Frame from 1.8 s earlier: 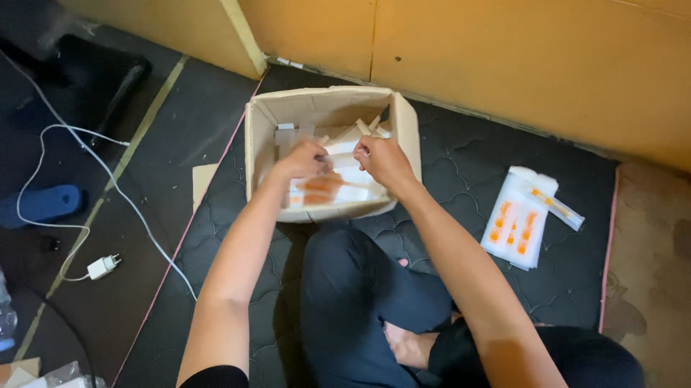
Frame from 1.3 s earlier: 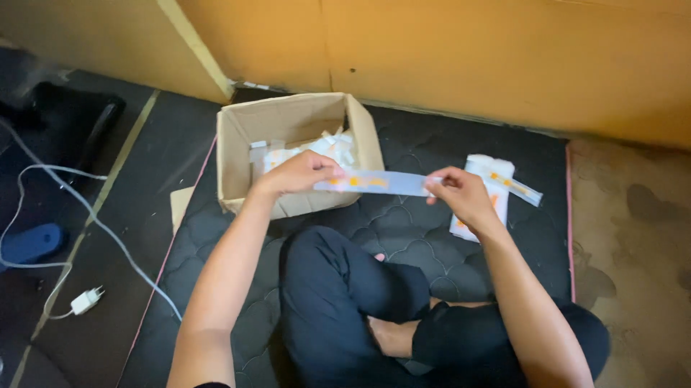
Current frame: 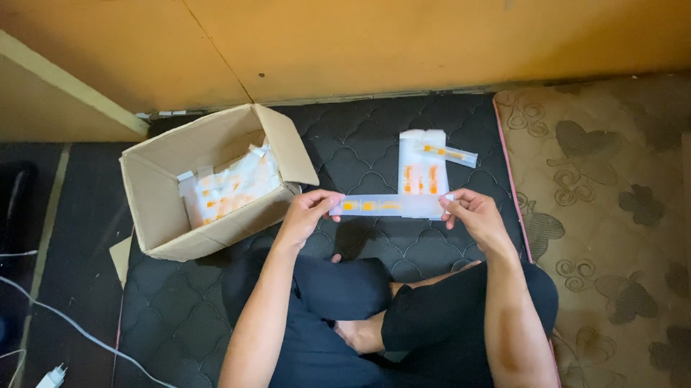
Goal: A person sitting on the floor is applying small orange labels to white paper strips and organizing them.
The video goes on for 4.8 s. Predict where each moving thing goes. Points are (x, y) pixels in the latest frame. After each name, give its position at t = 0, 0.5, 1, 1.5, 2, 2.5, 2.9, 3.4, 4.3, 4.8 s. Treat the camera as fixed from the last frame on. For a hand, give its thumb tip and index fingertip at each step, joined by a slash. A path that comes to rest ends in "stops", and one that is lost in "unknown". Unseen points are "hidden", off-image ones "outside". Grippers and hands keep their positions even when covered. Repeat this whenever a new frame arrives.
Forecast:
left hand: (339, 199)/(344, 196) (334, 199)/(341, 195) (336, 201)/(342, 197) (339, 202)/(345, 196) (343, 208)/(343, 199) (339, 210)/(341, 209) stops
right hand: (445, 203)/(443, 200) (444, 201)/(443, 199) (447, 200)/(444, 198) (450, 202)/(448, 200) (451, 212)/(452, 199) (450, 217)/(452, 212) (452, 219)/(453, 213) (444, 209)/(440, 207) (421, 201)/(422, 211) (428, 204)/(430, 215)

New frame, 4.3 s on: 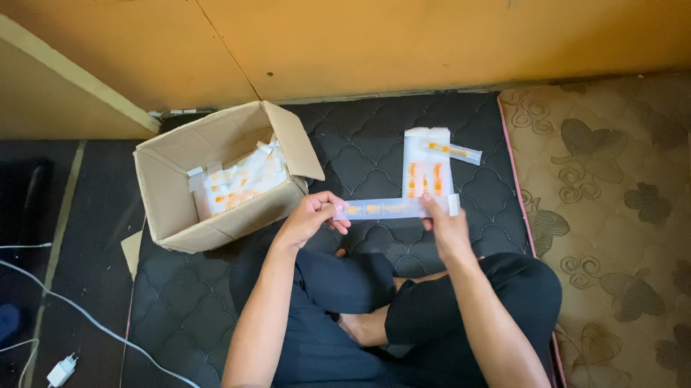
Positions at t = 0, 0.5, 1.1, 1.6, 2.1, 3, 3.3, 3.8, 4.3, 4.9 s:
translucent plastic sleeve with orange print: (395, 208) (395, 208) (398, 210) (403, 225) (405, 226) (402, 217) (395, 210) (390, 224) stops
left hand: (340, 207)/(345, 208) (341, 206)/(347, 208) (354, 237)/(355, 236) (404, 285)/(399, 284) (404, 285)/(403, 285) (398, 223)/(401, 222) (393, 182)/(396, 172) (384, 185)/(387, 180) stops
right hand: (424, 195)/(424, 205) (431, 199)/(433, 211) (438, 178)/(442, 179) (398, 180)/(402, 158) (401, 180)/(410, 167) (404, 203)/(402, 221) (392, 258)/(392, 266) (395, 273)/(393, 278) (395, 277)/(401, 284) (396, 278)/(397, 282)

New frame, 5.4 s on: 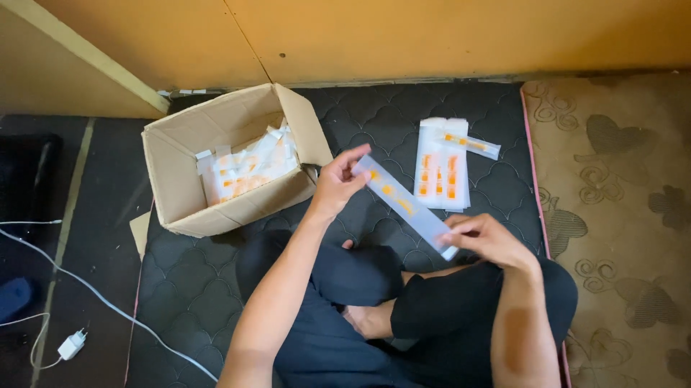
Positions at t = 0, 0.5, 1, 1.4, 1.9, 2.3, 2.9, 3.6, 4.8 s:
translucent plastic sleeve with orange print: (405, 207) (413, 209) (415, 208) (427, 216) (413, 195) (410, 192) (407, 224) (413, 229) (405, 198)
small narrow plastic packet with orange print: (471, 144) (471, 144) (471, 144) (471, 144) (471, 144) (471, 144) (471, 144) (471, 144) (454, 134)
left hand: (371, 176)/(368, 148) (356, 209)/(364, 208) (355, 210)/(363, 206) (365, 211)/(371, 206) (353, 201)/(361, 194) (351, 201)/(359, 198) (409, 287)/(407, 281) (426, 291)/(427, 284) (411, 193)/(410, 191)
right hand: (443, 242)/(440, 248) (464, 210)/(460, 209) (464, 208)/(461, 200) (377, 221)/(379, 243) (432, 194)/(431, 200) (446, 188)/(447, 195) (410, 182)/(414, 182) (419, 185)/(424, 190) (472, 133)/(469, 136)

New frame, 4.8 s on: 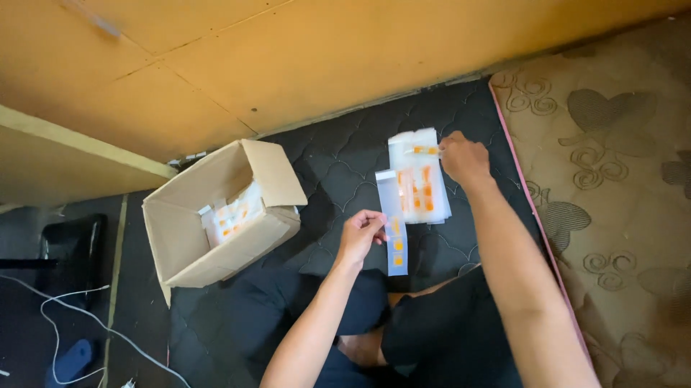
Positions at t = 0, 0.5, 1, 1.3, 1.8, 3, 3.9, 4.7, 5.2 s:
translucent plastic sleeve with orange print: (393, 222) (400, 191) (395, 180) (398, 180) (405, 182) stops
translucent plastic sleeve with orange print: hidden hidden hidden hidden hidden hidden (221, 202) (358, 240) (370, 247)
small narrow plastic packet with orange print: (434, 151) (437, 142) (431, 148) (433, 151) (453, 157) stops
left hand: (383, 220)/(385, 218) (394, 184)/(397, 182) (406, 168)/(404, 168) (410, 163)/(406, 167) (258, 183)/(262, 185) (259, 248)/(259, 229) (198, 216)/(202, 212) (306, 245)/(311, 240) (317, 250)/(323, 248)
right hand: (445, 149)/(445, 152) (452, 147)/(450, 142) (443, 153)/(441, 147) (447, 157)/(443, 148) (399, 161)/(401, 148) (271, 235)/(271, 226) (250, 187)/(248, 185) (415, 233)/(410, 228) (424, 242)/(420, 234)

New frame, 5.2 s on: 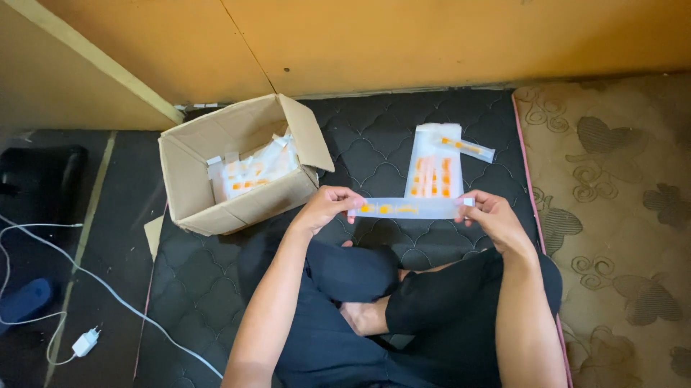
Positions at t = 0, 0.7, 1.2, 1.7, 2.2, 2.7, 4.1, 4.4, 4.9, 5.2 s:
translucent plastic sleeve with orange print: (410, 208) (412, 217) (410, 211) (403, 229) (399, 206) (390, 189) (397, 198) stops
left hand: (360, 204)/(364, 203) (362, 213)/(366, 211) (367, 210)/(369, 207) (400, 216)/(403, 210) (388, 185)/(388, 186) (349, 177)/(348, 179) (351, 198)/(359, 199) (351, 196)/(359, 196) (345, 193)/(360, 187) (354, 198)/(357, 177)
right hand: (460, 210)/(456, 202) (453, 213)/(452, 209) (442, 211)/(443, 199) (412, 188)/(416, 193) (397, 215)/(400, 215) (434, 208)/(433, 204) (451, 202)/(447, 196) (454, 199)/(451, 195) (452, 199)/(452, 193) (448, 205)/(455, 182)

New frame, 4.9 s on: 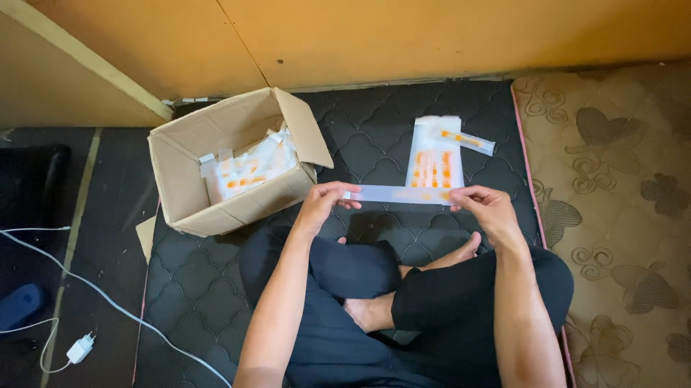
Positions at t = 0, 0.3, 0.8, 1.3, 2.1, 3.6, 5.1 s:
translucent plastic sleeve with orange print: (401, 195) (402, 197) (401, 198) (400, 200) (401, 203) (418, 231) (400, 189)
left hand: (344, 194)/(359, 187) (354, 199)/(356, 177) (352, 192)/(353, 190) (350, 193)/(352, 193) (356, 203)/(357, 204) (420, 288)/(418, 286) (395, 154)/(380, 132)
right hand: (454, 198)/(454, 193) (450, 205)/(456, 180) (454, 201)/(453, 195) (455, 204)/(453, 199) (449, 201)/(449, 196) (411, 175)/(411, 170) (404, 238)/(415, 252)

